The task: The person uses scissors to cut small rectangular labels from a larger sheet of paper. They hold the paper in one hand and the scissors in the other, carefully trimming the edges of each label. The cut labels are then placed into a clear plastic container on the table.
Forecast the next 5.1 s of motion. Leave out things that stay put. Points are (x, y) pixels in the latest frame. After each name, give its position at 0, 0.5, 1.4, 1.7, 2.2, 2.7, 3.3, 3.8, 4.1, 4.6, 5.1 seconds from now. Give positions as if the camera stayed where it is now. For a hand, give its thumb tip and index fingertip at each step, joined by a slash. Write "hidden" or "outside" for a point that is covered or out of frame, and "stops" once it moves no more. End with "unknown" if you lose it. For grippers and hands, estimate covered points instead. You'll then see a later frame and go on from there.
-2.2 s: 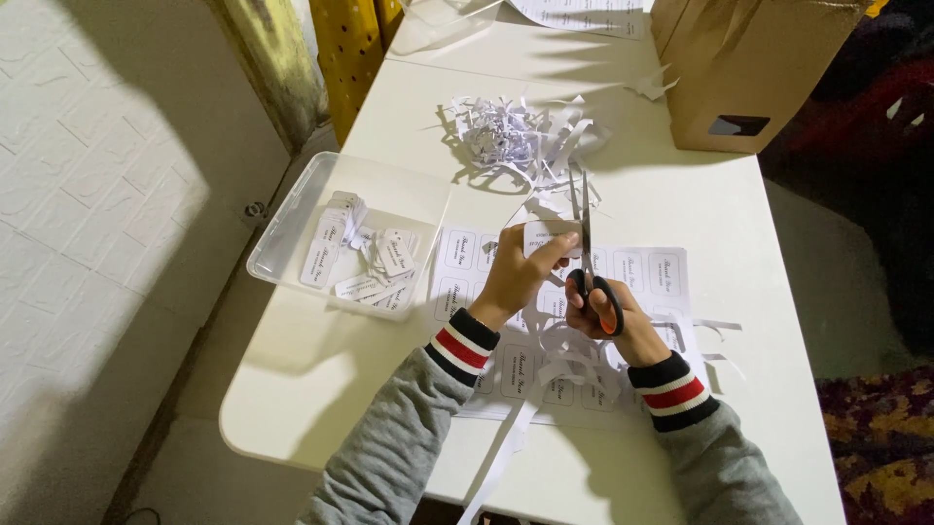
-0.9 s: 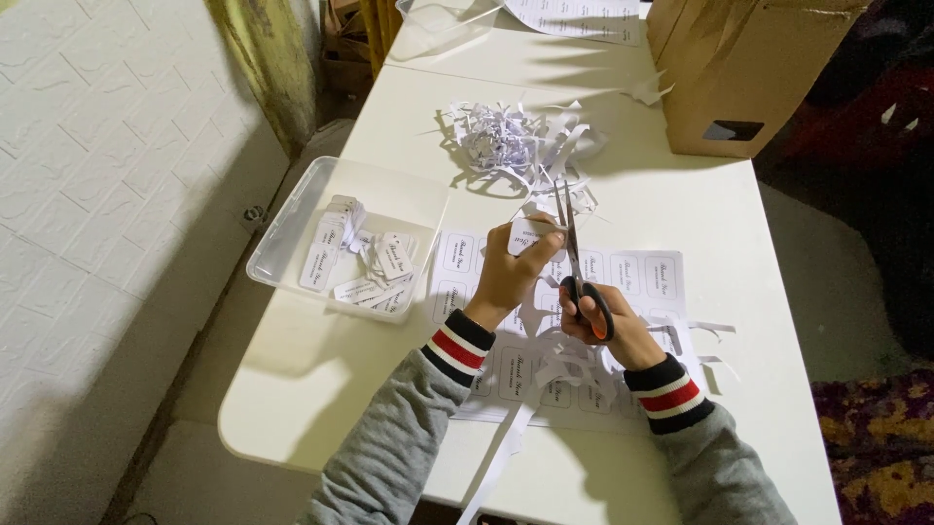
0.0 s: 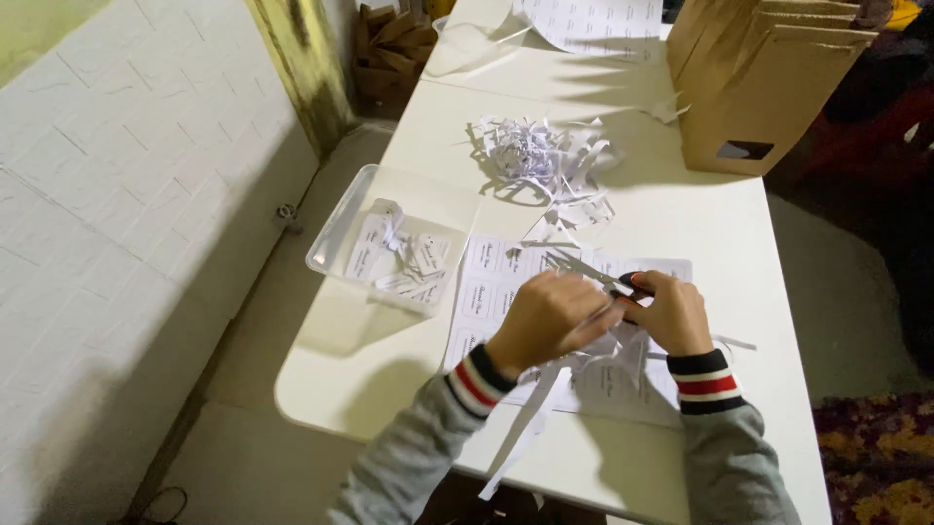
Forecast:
black and orange scissors: (607, 280) (605, 286) (595, 317) stops
clear plastic container: (394, 241) (394, 241) (391, 248) (420, 314) (476, 393) (495, 366) (488, 371) stops
white thank-you label: (504, 290) (451, 355) (606, 408) (639, 422) (540, 399) (509, 439) (486, 425) stops
stack of white cut labels: hidden hidden hidden hidden hidden hidden hidden (543, 356) (646, 413) (650, 468) (639, 460)
left hand: (612, 317)/(593, 318) (473, 370)/(463, 361) (413, 314)/(420, 307) (445, 382)/(467, 379) (477, 427)/(483, 407) (498, 362)/(512, 368) (500, 360)/(503, 371) (515, 360)/(513, 354) (578, 499)/(583, 402) (605, 472)/(634, 415) (595, 455)/(638, 431)
right hand: (618, 305)/(634, 285) (616, 295)/(626, 313) (613, 421)/(612, 413) (645, 436)/(644, 427) (565, 392)/(562, 397) (522, 420)/(534, 430) (524, 416)/(521, 391) (536, 373)/(545, 333) (631, 427)/(652, 412) (652, 476)/(667, 457) (647, 469)/(663, 454)

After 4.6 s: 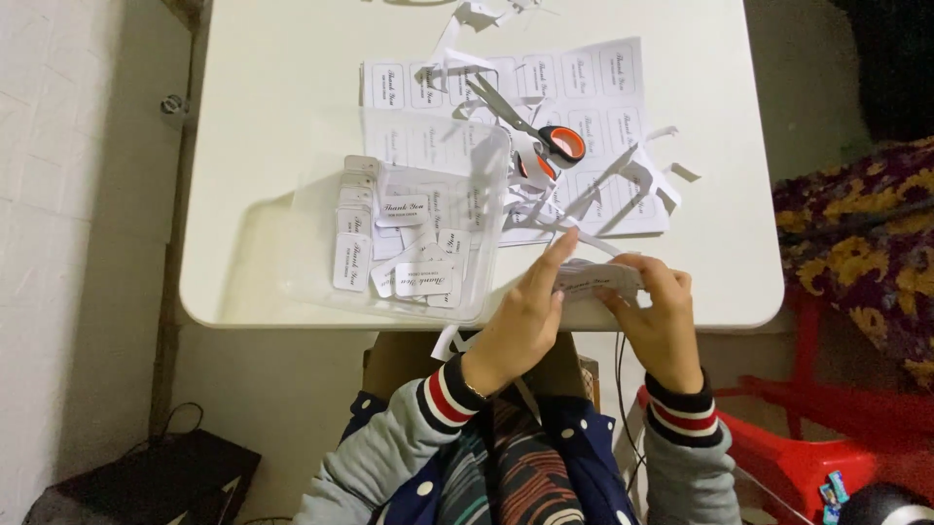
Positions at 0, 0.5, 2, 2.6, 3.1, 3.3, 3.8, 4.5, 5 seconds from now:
stack of white cut labels: (598, 280) (586, 275) (546, 322) (537, 337) (534, 359) (532, 344) (534, 349) (548, 356) (519, 361)
left hand: (553, 295)/(574, 230) (541, 282)/(579, 245) (557, 353)/(577, 284) (546, 349)/(561, 330) (555, 383)/(552, 325) (530, 347)/(545, 321) (546, 370)/(559, 335) (537, 389)/(539, 318) (513, 363)/(534, 355)
right hand: (603, 287)/(616, 265) (597, 281)/(612, 263) (566, 334)/(579, 306) (553, 304)/(560, 304) (559, 340)/(565, 333) (579, 323)/(591, 318) (565, 338)/(576, 339) (573, 343)/(586, 345) (564, 374)/(575, 378)

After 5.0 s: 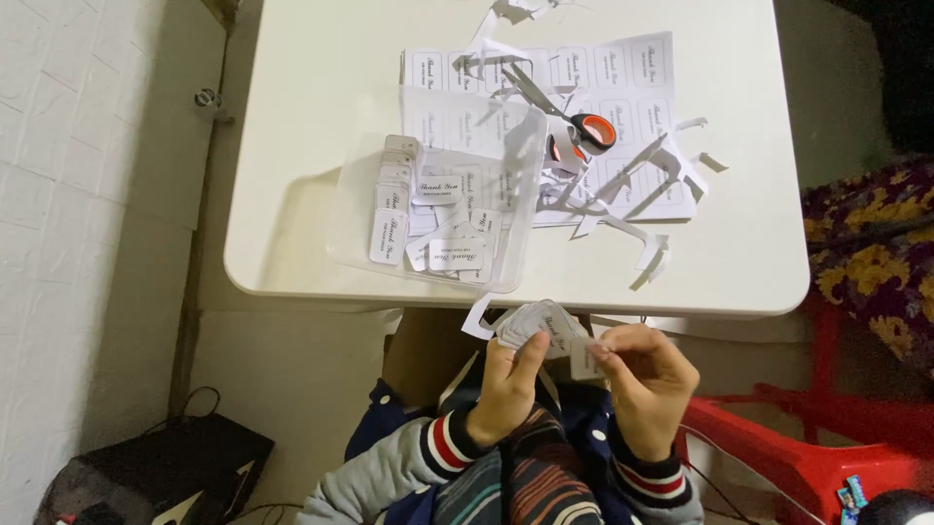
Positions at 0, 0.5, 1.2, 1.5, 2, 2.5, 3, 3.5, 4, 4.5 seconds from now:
stack of white cut labels: (549, 332) (555, 343) (553, 340) (552, 338) (553, 372) (565, 338) (548, 343) (533, 337) (548, 340) (549, 343)
left hand: (544, 333)/(563, 327) (558, 346)/(567, 345) (555, 344)/(562, 331) (568, 354)/(575, 337) (543, 378)/(550, 399) (555, 384)/(561, 307) (544, 340)/(551, 330) (548, 342)/(551, 314) (541, 326)/(548, 347) (549, 336)/(549, 343)
right hand: (592, 346)/(604, 350) (581, 339)/(587, 338) (588, 334)/(593, 329) (600, 322)/(593, 322) (585, 370)/(584, 368) (576, 339)/(572, 331) (567, 344)/(567, 328) (606, 323)/(607, 310) (571, 323)/(572, 318) (572, 332)/(571, 324)

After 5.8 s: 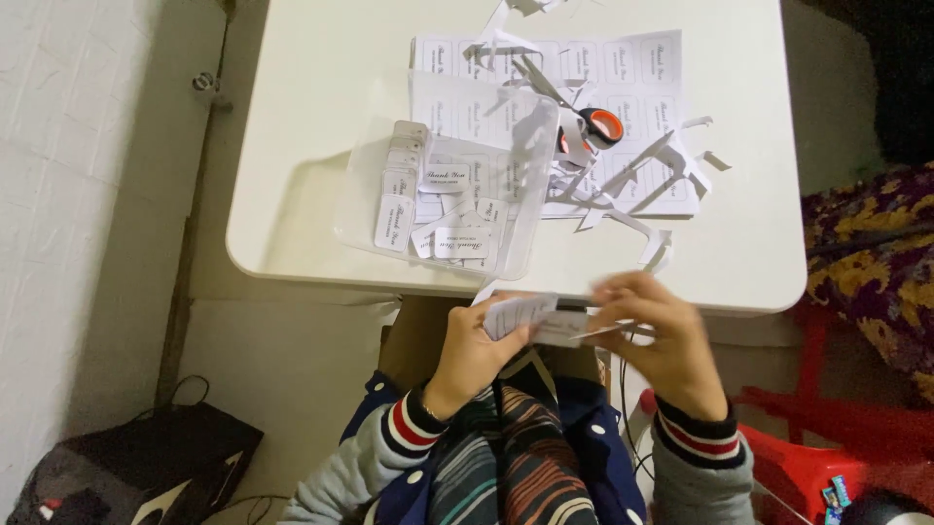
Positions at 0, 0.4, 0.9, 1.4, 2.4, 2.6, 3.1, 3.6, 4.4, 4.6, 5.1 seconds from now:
stack of white cut labels: (540, 319) (518, 311) (526, 313) (533, 317) (535, 322) (539, 320) (555, 337) (556, 333) (546, 332) (544, 329) (517, 321)
left hand: (543, 327)/(536, 303) (539, 315)/(539, 301) (538, 317)/(544, 300) (554, 331)/(554, 304) (536, 323)/(534, 303) (541, 329)/(538, 295) (547, 335)/(547, 315) (550, 340)/(553, 316) (544, 328)/(548, 296) (552, 333)/(555, 297) (519, 314)/(547, 293)
right hand: (584, 336)/(593, 327) (589, 318)/(615, 283) (619, 290)/(624, 283) (622, 292)/(622, 290) (570, 335)/(576, 343) (576, 328)/(579, 336) (583, 342)/(609, 295) (579, 328)/(582, 304) (601, 329)/(593, 309) (569, 322)/(558, 310) (606, 250)/(606, 249)

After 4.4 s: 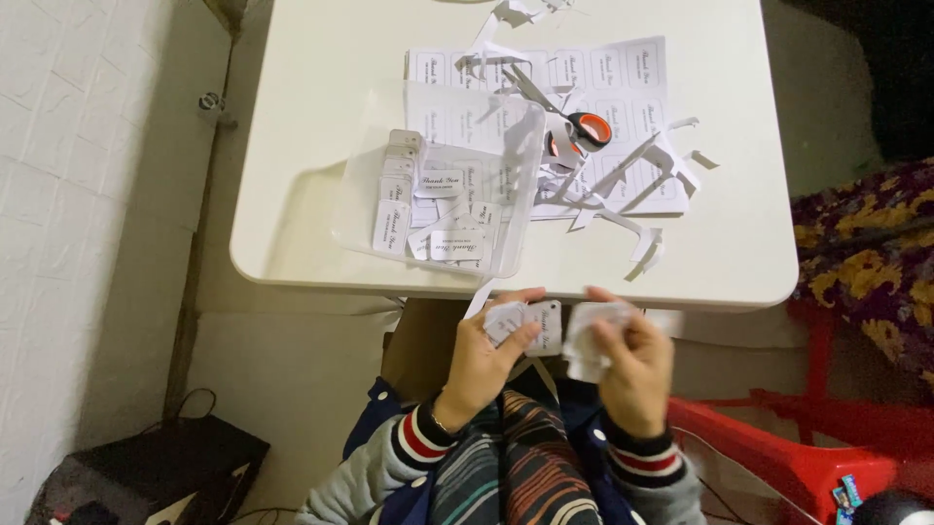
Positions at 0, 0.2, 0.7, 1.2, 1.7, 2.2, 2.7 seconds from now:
stack of white cut labels: (543, 330) (541, 326) (515, 320) (522, 326) (512, 317) (521, 307) (546, 330)
left hand: (540, 325)/(543, 294) (548, 329)/(550, 295) (517, 313)/(544, 293) (521, 333)/(549, 314) (517, 319)/(543, 306) (533, 306)/(557, 288) (551, 347)/(563, 277)
right hand: (597, 326)/(589, 307) (564, 319)/(555, 308) (601, 250)/(600, 249) (597, 247)/(588, 243) (608, 254)/(610, 245) (574, 264)/(583, 253) (569, 323)/(560, 311)

